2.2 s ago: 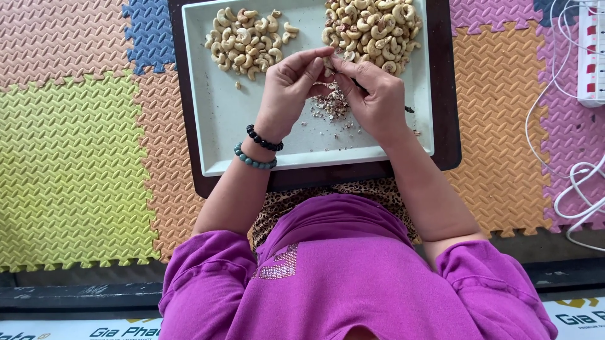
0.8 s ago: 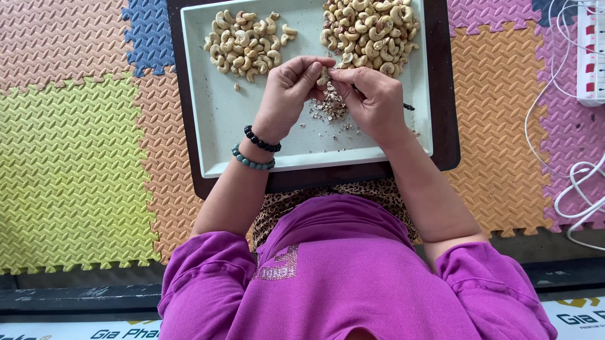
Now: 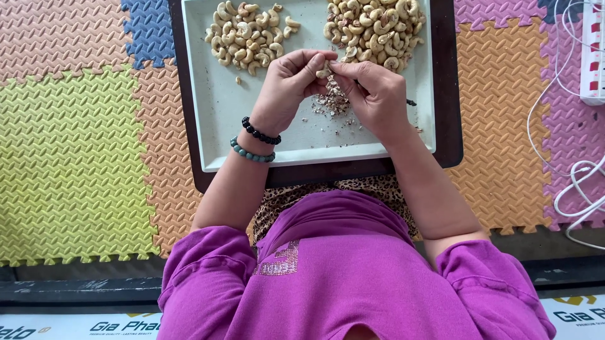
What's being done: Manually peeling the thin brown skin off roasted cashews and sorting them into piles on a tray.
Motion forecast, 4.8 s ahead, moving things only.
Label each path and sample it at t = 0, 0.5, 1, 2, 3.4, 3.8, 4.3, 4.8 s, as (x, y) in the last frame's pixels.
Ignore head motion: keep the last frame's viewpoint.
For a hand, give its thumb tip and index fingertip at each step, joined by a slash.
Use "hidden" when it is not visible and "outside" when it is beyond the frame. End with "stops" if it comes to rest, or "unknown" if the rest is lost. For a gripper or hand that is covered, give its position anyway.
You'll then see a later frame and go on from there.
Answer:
cashew nut: (324, 71) (327, 65) (330, 59) (329, 58) (320, 59) (323, 57) (326, 63) (327, 65)
left hand: (321, 60)/(333, 57) (318, 58)/(326, 49) (327, 67)/(330, 45) (322, 62)/(331, 49) (312, 52)/(320, 45) (315, 56)/(329, 43) (318, 62)/(333, 53) (320, 63)/(333, 51)
right hand: (337, 78)/(333, 66) (339, 76)/(342, 50) (341, 73)/(340, 52) (344, 63)/(343, 47) (332, 78)/(329, 61) (331, 73)/(330, 55) (335, 70)/(328, 56) (336, 74)/(332, 57)

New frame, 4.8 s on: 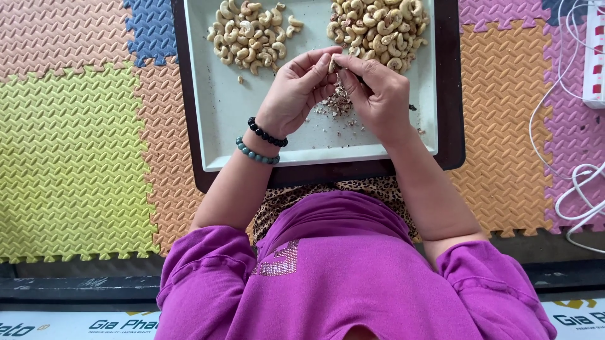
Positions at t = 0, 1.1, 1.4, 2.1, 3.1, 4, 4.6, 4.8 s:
right hand: (341, 74)/(337, 56) (344, 73)/(343, 56) (343, 74)/(342, 53) (346, 68)/(344, 54) (347, 65)/(350, 47) (345, 64)/(349, 45) (347, 63)/(349, 45) (347, 59)/(346, 42)

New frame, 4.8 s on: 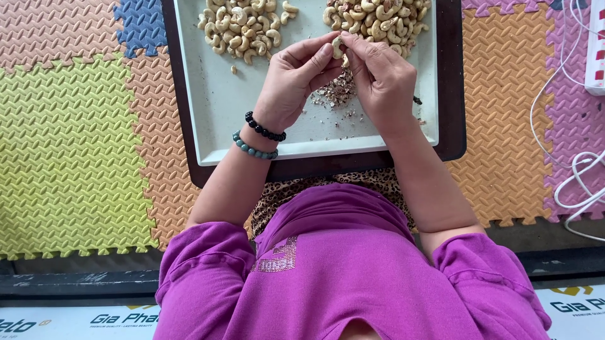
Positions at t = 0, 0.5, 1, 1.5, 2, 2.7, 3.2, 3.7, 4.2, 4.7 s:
small black-handled peeling knife: (375, 73) (372, 70) (374, 72) (372, 73) (371, 74) (382, 75) (370, 71) (376, 73) (403, 59) (408, 59)
left hand: (325, 52)/(334, 35) (323, 50)/(326, 24) (326, 52)/(326, 28) (327, 51)/(326, 26) (327, 52)/(332, 25) (335, 63)/(337, 42) (322, 48)/(331, 43) (324, 48)/(332, 47) (285, 24)/(283, 14) (346, 60)/(347, 48)
right hand: (346, 50)/(345, 32) (342, 59)/(347, 34) (346, 53)/(345, 38) (344, 56)/(344, 41) (343, 60)/(339, 43) (345, 56)/(341, 38) (344, 57)/(344, 36) (345, 55)/(341, 41) (381, 34)/(382, 20) (384, 32)/(391, 14)

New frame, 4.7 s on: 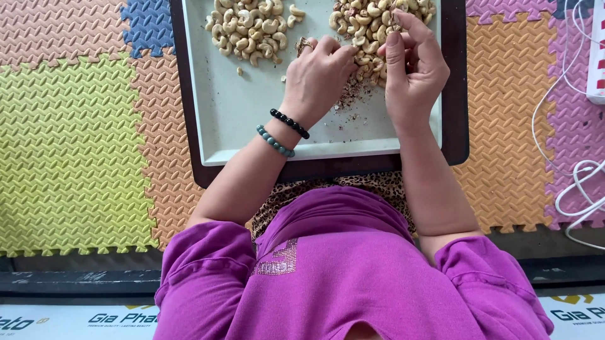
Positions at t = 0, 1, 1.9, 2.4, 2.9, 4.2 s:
small black-handled peeling knife: (411, 62) (378, 77) (378, 75) (378, 73) (379, 76) (381, 81)
cashew nut: (304, 44) (343, 53) (349, 47) (348, 43) (341, 47) (346, 48)
left hand: (349, 62)/(351, 51) (336, 59)/(342, 40) (338, 59)/(342, 40) (337, 58)/(340, 35) (339, 60)/(338, 42) (339, 61)/(338, 50)
right hand: (388, 36)/(395, 17) (343, 66)/(351, 35) (346, 63)/(353, 35) (347, 61)/(353, 32) (348, 54)/(348, 36) (354, 53)/(355, 36)

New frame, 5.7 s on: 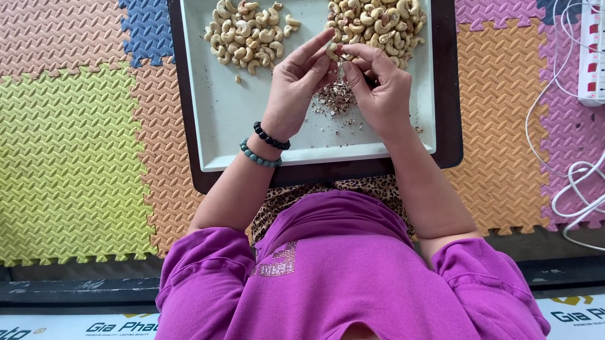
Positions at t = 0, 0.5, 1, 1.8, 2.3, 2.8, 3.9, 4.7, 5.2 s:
small black-handled peeling knife: (372, 81) (370, 83) (370, 84) (373, 81) (373, 82) (374, 82) (385, 76) (370, 81) (370, 81)
cashew nut: (333, 51) (330, 52) (332, 52) (336, 58) (339, 61) (340, 62) hidden hidden hidden
left hand: (327, 63)/(328, 31) (329, 63)/(330, 37) (331, 64)/(332, 41) (328, 61)/(336, 45) (331, 67)/(337, 52) (332, 67)/(337, 51) (335, 39)/(340, 24) (328, 58)/(336, 38) (333, 63)/(338, 45)
right hand: (341, 69)/(346, 48) (343, 70)/(343, 50) (344, 72)/(342, 55) (345, 69)/(346, 48) (347, 68)/(344, 51) (345, 72)/(344, 54) (359, 58)/(362, 40) (341, 75)/(338, 53) (343, 69)/(340, 53)

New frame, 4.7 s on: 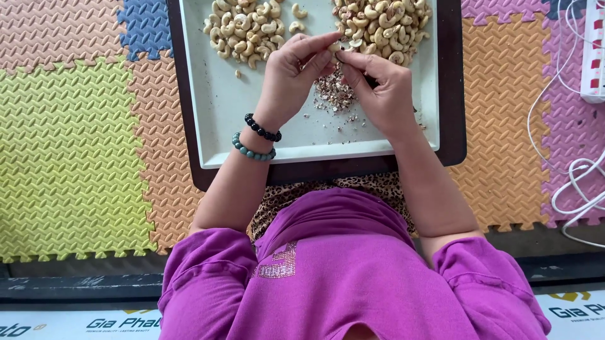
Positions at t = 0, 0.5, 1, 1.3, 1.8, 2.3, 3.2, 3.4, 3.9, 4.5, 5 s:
cashew nut: (335, 48) (335, 52) (341, 51) (340, 51) (340, 50) (337, 50) (337, 52) (340, 49) (341, 52) (341, 58) (343, 58)
left hand: (329, 56)/(337, 36) (335, 61)/(339, 43) (332, 58)/(337, 36) (336, 67)/(338, 37) (336, 65)/(339, 40) (335, 67)/(335, 38) (334, 65)/(330, 41) (331, 60)/(328, 38) (334, 67)/(323, 30) (336, 68)/(322, 37) (337, 70)/(321, 41)
right hand: (342, 74)/(340, 52) (344, 68)/(342, 51) (349, 64)/(349, 42) (345, 67)/(349, 41) (346, 62)/(346, 45) (342, 69)/(347, 39) (348, 65)/(348, 44) stops

